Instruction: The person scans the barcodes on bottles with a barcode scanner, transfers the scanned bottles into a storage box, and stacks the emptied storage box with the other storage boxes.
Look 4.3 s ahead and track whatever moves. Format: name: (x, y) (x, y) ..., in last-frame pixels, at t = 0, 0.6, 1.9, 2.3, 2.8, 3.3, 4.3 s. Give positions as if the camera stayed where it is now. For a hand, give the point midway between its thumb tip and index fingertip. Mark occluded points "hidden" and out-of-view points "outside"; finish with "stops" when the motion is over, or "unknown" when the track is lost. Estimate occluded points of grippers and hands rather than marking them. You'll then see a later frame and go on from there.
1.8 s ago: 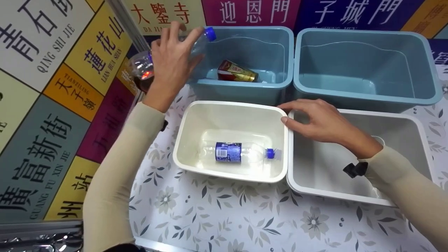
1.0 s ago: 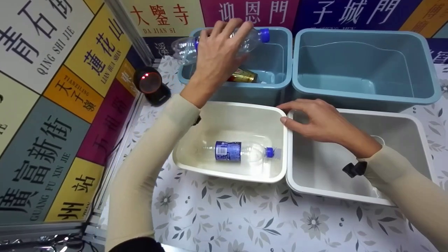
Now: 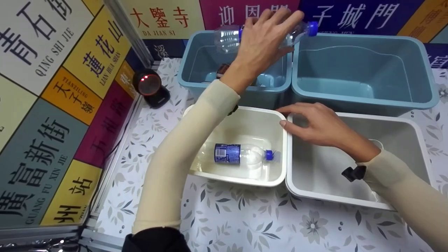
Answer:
clear plastic bottle with blue cap and label: (265, 36) (296, 33) (347, 44) (345, 50) hidden hidden (331, 89)
left hand: (302, 27) (335, 26) (388, 42) (390, 42) (387, 41) (372, 47) (313, 74)

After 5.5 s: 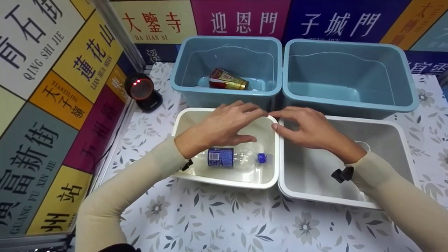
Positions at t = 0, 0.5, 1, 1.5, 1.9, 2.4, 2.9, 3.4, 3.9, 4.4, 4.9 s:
clear plastic bottle with blue cap and label: (230, 157) (230, 157) (230, 157) (230, 157) (230, 157) (229, 159) (227, 157) (229, 153) (227, 147) (227, 141) (228, 135)
left hand: (266, 125) (262, 134) (260, 145) (253, 153) (253, 155) (253, 160) (253, 158) (254, 154) (252, 147) (253, 140) (255, 135)

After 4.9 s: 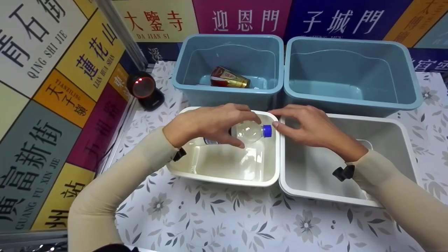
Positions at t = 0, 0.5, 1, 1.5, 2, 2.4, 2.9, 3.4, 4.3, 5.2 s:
clear plastic bottle with blue cap and label: (228, 133) (226, 128) (222, 127) (221, 124) (219, 119) (217, 114) (212, 108) (203, 103) (188, 98) (166, 90)
left hand: (256, 133) (255, 129) (252, 128) (251, 125) (249, 120) (248, 115) (246, 111) (237, 106) (222, 95) (197, 83)

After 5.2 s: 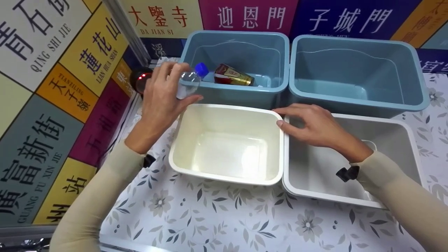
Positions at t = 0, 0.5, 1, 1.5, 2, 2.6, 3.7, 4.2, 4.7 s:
clear plastic bottle with blue cap and label: (170, 87) (162, 86) (157, 86) (151, 87) (148, 87) (151, 89) (149, 87) (147, 87) (145, 84)
left hand: (201, 80) (193, 74) (184, 73) (176, 71) (173, 70) (175, 71) (169, 68) (165, 68) (160, 65)

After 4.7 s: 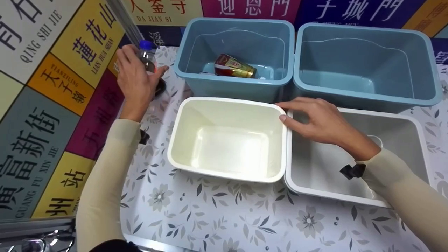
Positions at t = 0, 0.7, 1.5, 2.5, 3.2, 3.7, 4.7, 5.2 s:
clear plastic bottle with blue cap and label: (142, 76) (140, 71) (140, 71) (137, 67) (153, 52) (177, 44) (249, 42) (277, 43)
left hand: (157, 55) (149, 48) (152, 49) (164, 42) (188, 33) (215, 29) (291, 33) (318, 36)

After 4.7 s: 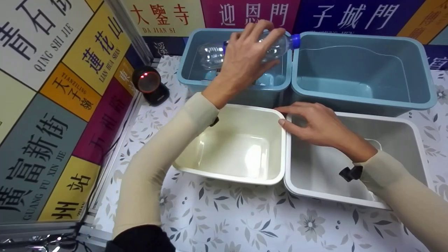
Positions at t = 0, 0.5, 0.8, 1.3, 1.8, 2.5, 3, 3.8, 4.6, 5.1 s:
clear plastic bottle with blue cap and label: (247, 50) (273, 50) (287, 51) (311, 52) (341, 54) (356, 59) (336, 83) stops
left hand: (287, 42) (313, 44) (327, 45) (351, 50) (384, 55) (400, 63) (401, 62) (389, 61) (375, 67) (357, 75)

